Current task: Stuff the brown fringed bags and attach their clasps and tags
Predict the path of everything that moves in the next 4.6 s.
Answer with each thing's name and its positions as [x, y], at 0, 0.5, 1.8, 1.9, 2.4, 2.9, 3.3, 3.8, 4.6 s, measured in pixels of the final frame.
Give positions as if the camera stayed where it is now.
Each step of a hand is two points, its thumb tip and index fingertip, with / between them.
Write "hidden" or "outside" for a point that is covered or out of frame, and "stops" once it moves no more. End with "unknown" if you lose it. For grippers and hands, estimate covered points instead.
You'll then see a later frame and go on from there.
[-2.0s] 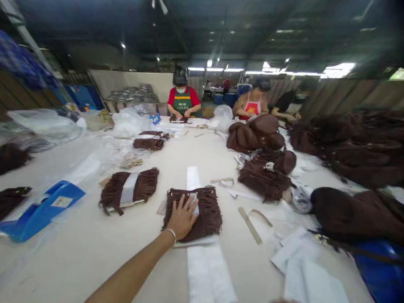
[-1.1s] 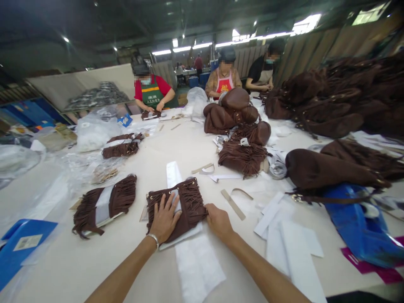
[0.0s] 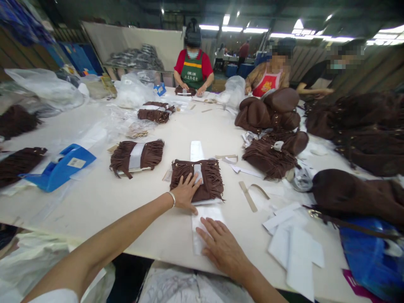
left hand: [198, 214]/[202, 180] [196, 209]/[202, 181] stops
right hand: [205, 246]/[200, 227] [207, 255]/[202, 245] [216, 215]/[215, 218] [219, 215]/[216, 215] [213, 233]/[206, 226] [204, 239]/[203, 240] [204, 218]/[205, 223] [212, 220]/[203, 216] [219, 236]/[211, 232]

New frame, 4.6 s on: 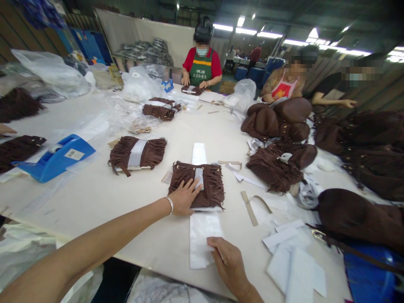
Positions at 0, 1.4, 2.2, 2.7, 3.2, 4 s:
white tissue paper strip: [205, 232] [202, 203] [206, 230] [206, 227] [207, 224] [199, 196]
right hand: [217, 252]/[209, 247] [210, 199]/[210, 201] [213, 251]/[209, 252] unknown

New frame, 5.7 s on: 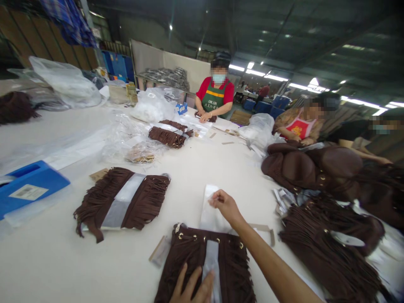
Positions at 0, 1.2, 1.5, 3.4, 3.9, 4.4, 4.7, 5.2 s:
white tissue paper strip: [210, 212] [213, 289] [213, 288] hidden hidden [213, 299] [213, 289] [206, 299]
left hand: [205, 292]/[214, 282] outside/[213, 293] outside/[213, 288] unknown
right hand: [211, 200]/[214, 199] outside/[209, 296] outside/[208, 295] unknown

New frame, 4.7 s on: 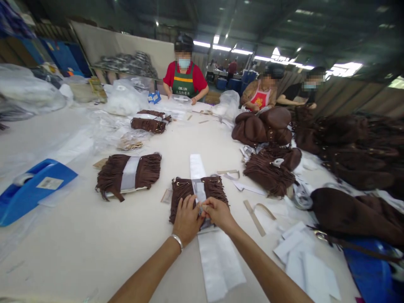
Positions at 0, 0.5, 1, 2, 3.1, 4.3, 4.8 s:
right hand: [204, 206]/[203, 208] [208, 199]/[207, 201] [202, 204]/[202, 206] [202, 207]/[201, 204] [202, 208]/[199, 205] [202, 209]/[202, 197] [213, 214]/[204, 202]

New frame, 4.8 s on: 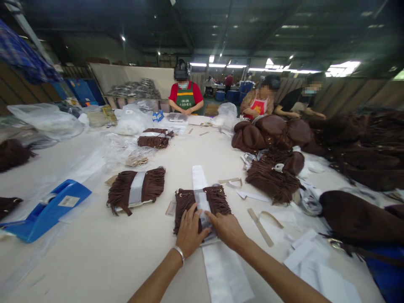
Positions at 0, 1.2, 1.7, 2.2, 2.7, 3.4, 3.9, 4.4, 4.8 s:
brown fringed bag: [203, 212] [206, 218] [210, 218] [210, 211] [227, 202] [220, 195] [211, 201] [197, 182] [137, 172]
white tissue paper strip: [203, 209] [208, 216] [211, 216] [217, 207] [229, 200] [219, 191] [209, 195] [196, 180] [133, 160]
right hand: [215, 224]/[206, 212] [203, 195]/[203, 191] [212, 200]/[206, 193] [221, 196]/[211, 187] [237, 186]/[229, 183] [230, 180]/[225, 181] [221, 187]/[217, 189] [207, 170]/[204, 174] [151, 162]/[152, 165]

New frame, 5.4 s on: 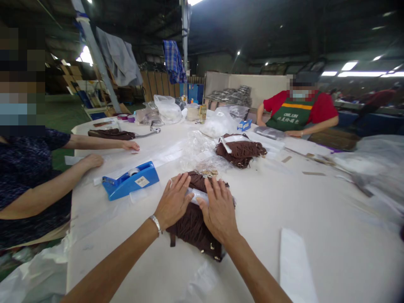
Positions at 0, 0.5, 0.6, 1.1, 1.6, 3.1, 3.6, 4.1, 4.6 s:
left hand: [190, 195]/[191, 179] [192, 200]/[191, 183] [192, 201]/[191, 185] [189, 199]/[192, 184] [192, 202]/[195, 187] [203, 215]/[204, 208] [203, 215]/[203, 210] [202, 216]/[205, 208] [201, 219]/[205, 209]
right hand: [203, 203]/[207, 185] [198, 209]/[200, 194] [197, 210]/[199, 195] [199, 210]/[203, 194] [207, 210]/[206, 196] [207, 202]/[204, 202] [205, 202]/[200, 203] [206, 203]/[199, 205] [207, 210]/[197, 205]

